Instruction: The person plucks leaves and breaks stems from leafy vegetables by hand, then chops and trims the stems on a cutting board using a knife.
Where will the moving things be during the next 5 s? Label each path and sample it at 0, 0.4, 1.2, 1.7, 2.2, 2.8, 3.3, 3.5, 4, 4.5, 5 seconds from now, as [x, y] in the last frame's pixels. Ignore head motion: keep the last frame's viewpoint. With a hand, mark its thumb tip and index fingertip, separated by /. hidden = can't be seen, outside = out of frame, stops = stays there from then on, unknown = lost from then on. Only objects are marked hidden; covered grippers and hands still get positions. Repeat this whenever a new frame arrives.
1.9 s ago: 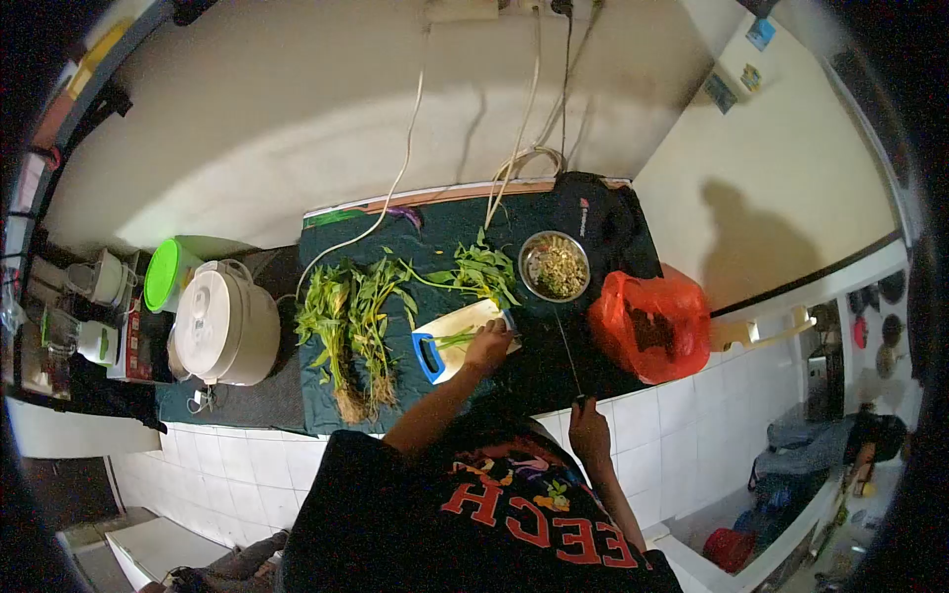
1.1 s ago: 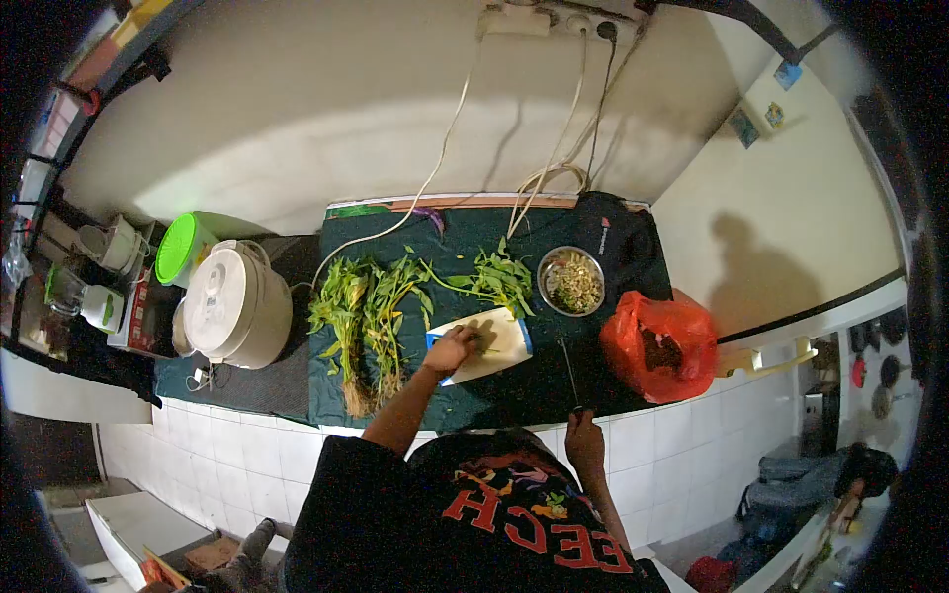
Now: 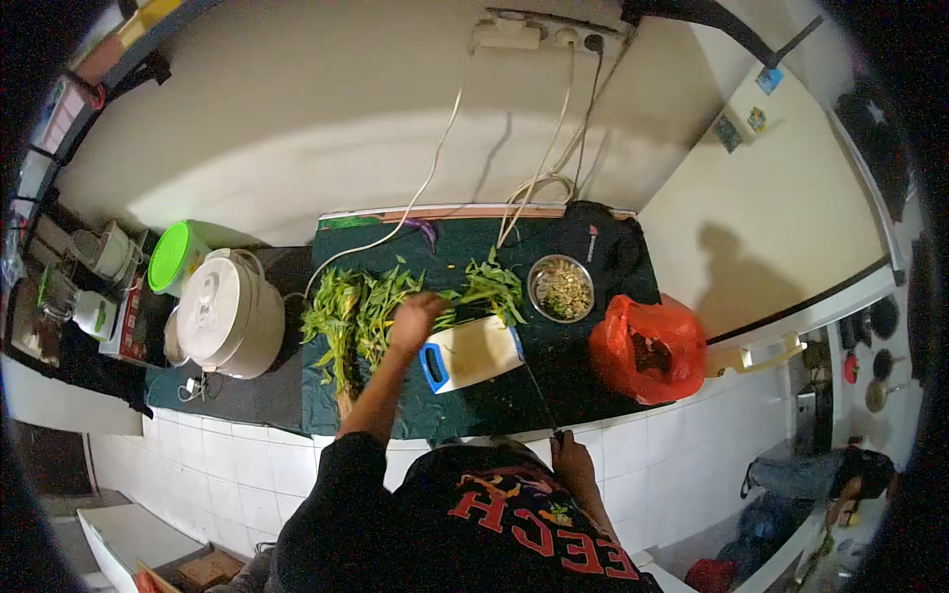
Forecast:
kitchen knife: [543, 399] [515, 392] [493, 367] [516, 392] [499, 393] [513, 386] [553, 386] stops
single green stem: [445, 301] [466, 362] [473, 374] [483, 364] [468, 369] [448, 370] [490, 333] [493, 329] [441, 307] hidden hidden
left hand: [437, 314]/[446, 306] [460, 373]/[465, 365] [451, 395]/[465, 378] [471, 377]/[472, 360] [442, 382]/[446, 372] [431, 374]/[431, 365] [485, 350]/[489, 341] [489, 344]/[491, 337] [439, 315]/[440, 310] [496, 305]/[486, 298] [486, 305]/[478, 295]
right hand: [553, 441]/[565, 440] [527, 430]/[540, 428] [502, 408]/[514, 402] [523, 437]/[536, 435] [505, 434]/[518, 428] [520, 429]/[533, 428] [547, 430]/[560, 428] [552, 434]/[562, 430] [562, 430]/[571, 433] [565, 440]/[574, 446] [565, 428]/[578, 431]

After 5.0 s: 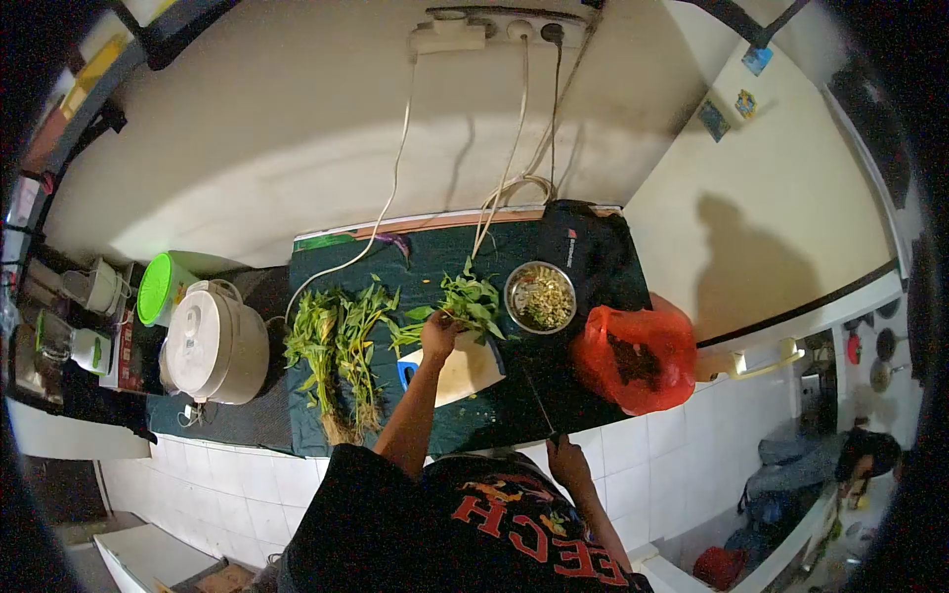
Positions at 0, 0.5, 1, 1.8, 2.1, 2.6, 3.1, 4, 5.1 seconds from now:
kitchen knife: [540, 405] [534, 376] [533, 376] [536, 373] [536, 374] [533, 373] hidden hidden [524, 416]
yellowed leaf with stalk: hidden hidden [460, 340] [465, 324] [453, 318] [448, 296] [455, 275] [446, 268] [449, 348]
left hand: [460, 322]/[452, 312] [467, 301]/[468, 298] [453, 324]/[448, 328] [466, 312]/[458, 306] [452, 300]/[446, 297] [445, 290]/[444, 278] [449, 272]/[442, 248] [437, 274]/[435, 252] [449, 355]/[454, 349]
right hand: [548, 444]/[563, 445] [541, 409]/[555, 398] [541, 410]/[554, 400] [540, 416]/[554, 400] [545, 411]/[558, 398] [540, 414]/[554, 395] [509, 323]/[517, 315] [462, 286]/[466, 278] [451, 349]/[455, 347]

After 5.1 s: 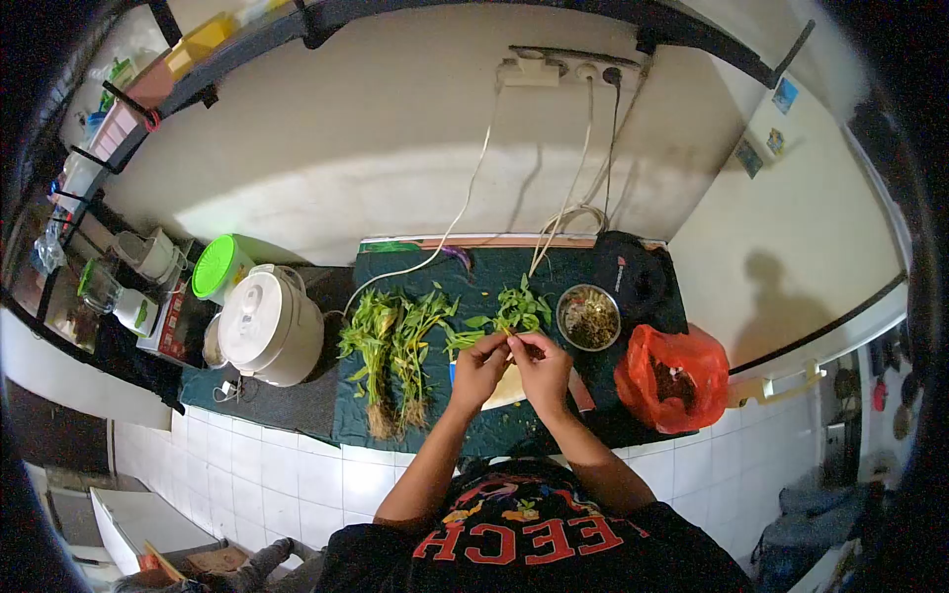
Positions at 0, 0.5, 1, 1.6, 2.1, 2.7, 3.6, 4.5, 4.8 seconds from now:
yellowed leaf with stalk: [510, 341] [505, 363] [484, 415] [498, 408] [530, 390] [519, 358] [495, 403] [509, 411] [518, 402]
left hand: [510, 347]/[514, 343] [498, 360]/[503, 363] [483, 405]/[491, 409] [503, 425]/[505, 415] [509, 416]/[513, 397] [494, 362]/[507, 362] [476, 373]/[495, 364] [518, 424]/[512, 405] [512, 410]/[508, 399]
right hand: [514, 341]/[517, 340] [519, 366]/[520, 355] [492, 387]/[490, 382] [521, 385]/[521, 378] [562, 368]/[562, 362] [562, 355]/[564, 348] [504, 432]/[511, 425] [527, 414]/[530, 408] [528, 408]/[529, 391]

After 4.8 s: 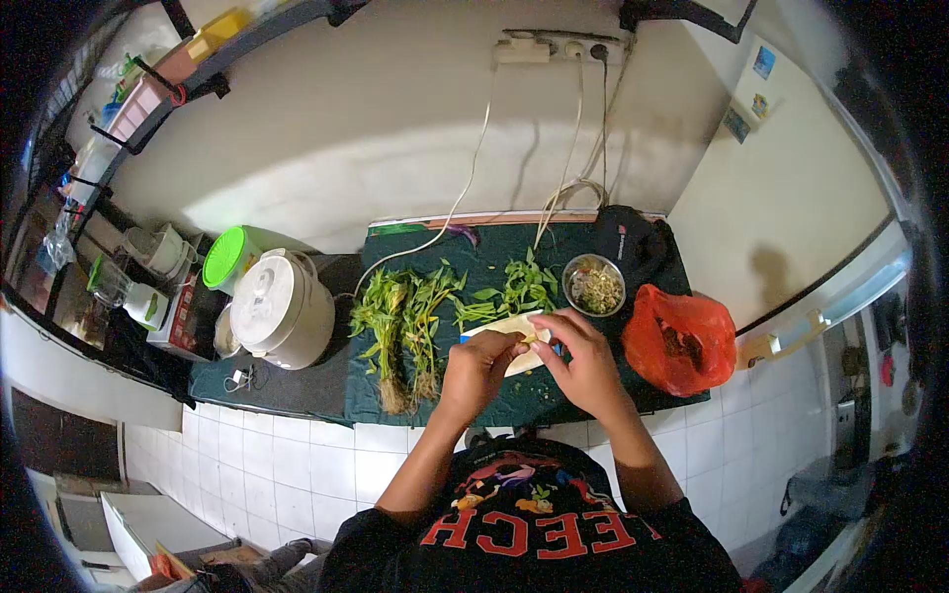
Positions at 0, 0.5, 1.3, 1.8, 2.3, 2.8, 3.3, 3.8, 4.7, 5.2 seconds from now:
kitchen knife: [588, 344] [588, 344] [588, 344] [588, 347] [549, 331] [559, 327] [534, 333] [519, 339] stops
yellowed leaf with stalk: [529, 338] [517, 359] [545, 366] [507, 349] [501, 350] [515, 336] stops
left hand: [524, 348]/[519, 339] [512, 354]/[511, 356] [536, 379]/[539, 367] [507, 357]/[511, 351] [502, 356]/[502, 354] [519, 342]/[516, 338] [518, 345]/[518, 341] [511, 352]/[515, 346] stops
right hand: [540, 342]/[540, 325] [532, 360]/[528, 349] [553, 373]/[560, 371] [594, 392]/[607, 377] [565, 371]/[573, 369] [566, 371]/[576, 367] [543, 388]/[555, 381] [532, 379]/[543, 378] [534, 381]/[544, 371] [526, 372]/[536, 369]

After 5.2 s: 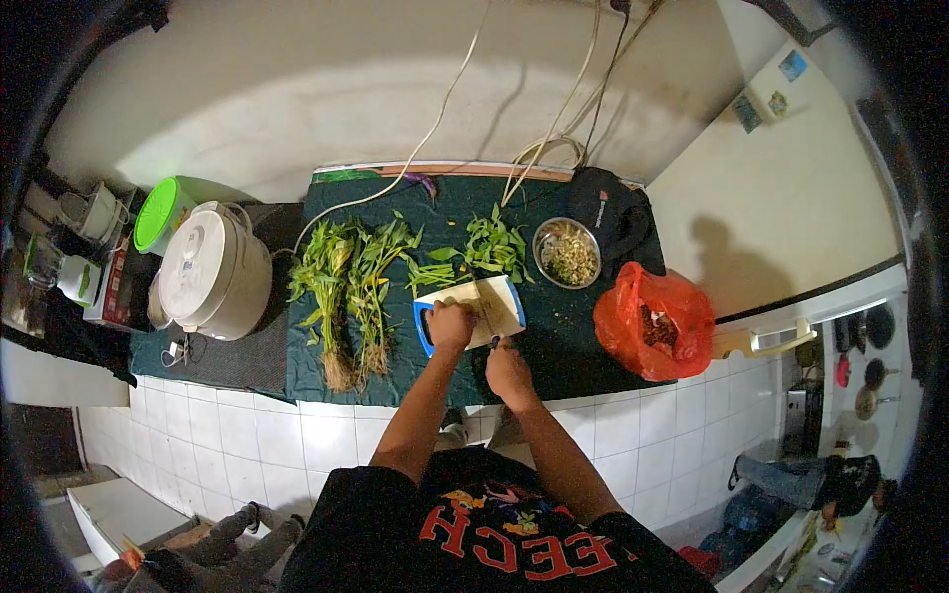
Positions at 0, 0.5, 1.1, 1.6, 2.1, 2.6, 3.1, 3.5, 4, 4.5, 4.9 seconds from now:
left hand: [473, 317]/[469, 315] [472, 322]/[471, 316] [469, 324]/[471, 318] [466, 322]/[464, 317] [465, 327]/[467, 322] [462, 326]/[465, 320] stops
right hand: [491, 350]/[502, 346] [488, 356]/[500, 350] [486, 362]/[498, 359] [488, 355]/[497, 352] [484, 356]/[496, 352] [484, 364]/[494, 362] [483, 372]/[494, 369] [482, 368]/[493, 366] [482, 366]/[491, 360] [479, 359]/[490, 354] [480, 357]/[490, 352]

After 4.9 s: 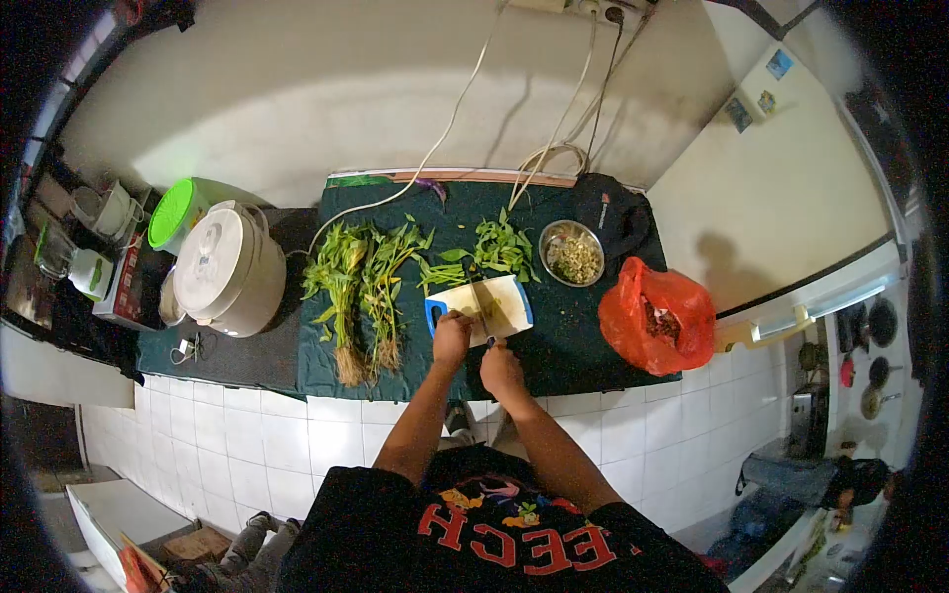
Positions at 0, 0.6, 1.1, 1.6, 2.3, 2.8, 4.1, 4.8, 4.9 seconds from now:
kitchen knife: [480, 308] [481, 325] [481, 319] [477, 311] [478, 325] [472, 319] [471, 320] [471, 330] [468, 321]
left hand: [468, 324]/[471, 320] [468, 325]/[469, 319] [467, 324]/[467, 318] [464, 331]/[466, 325] [460, 325]/[462, 321] [458, 331]/[459, 329] stops
right hand: [489, 350]/[499, 346] [490, 366]/[500, 364] [490, 365]/[502, 359] [489, 357]/[500, 353] [490, 368]/[501, 365] [486, 361]/[496, 357] [481, 363]/[493, 361] [483, 370]/[494, 370] [480, 361]/[491, 360]

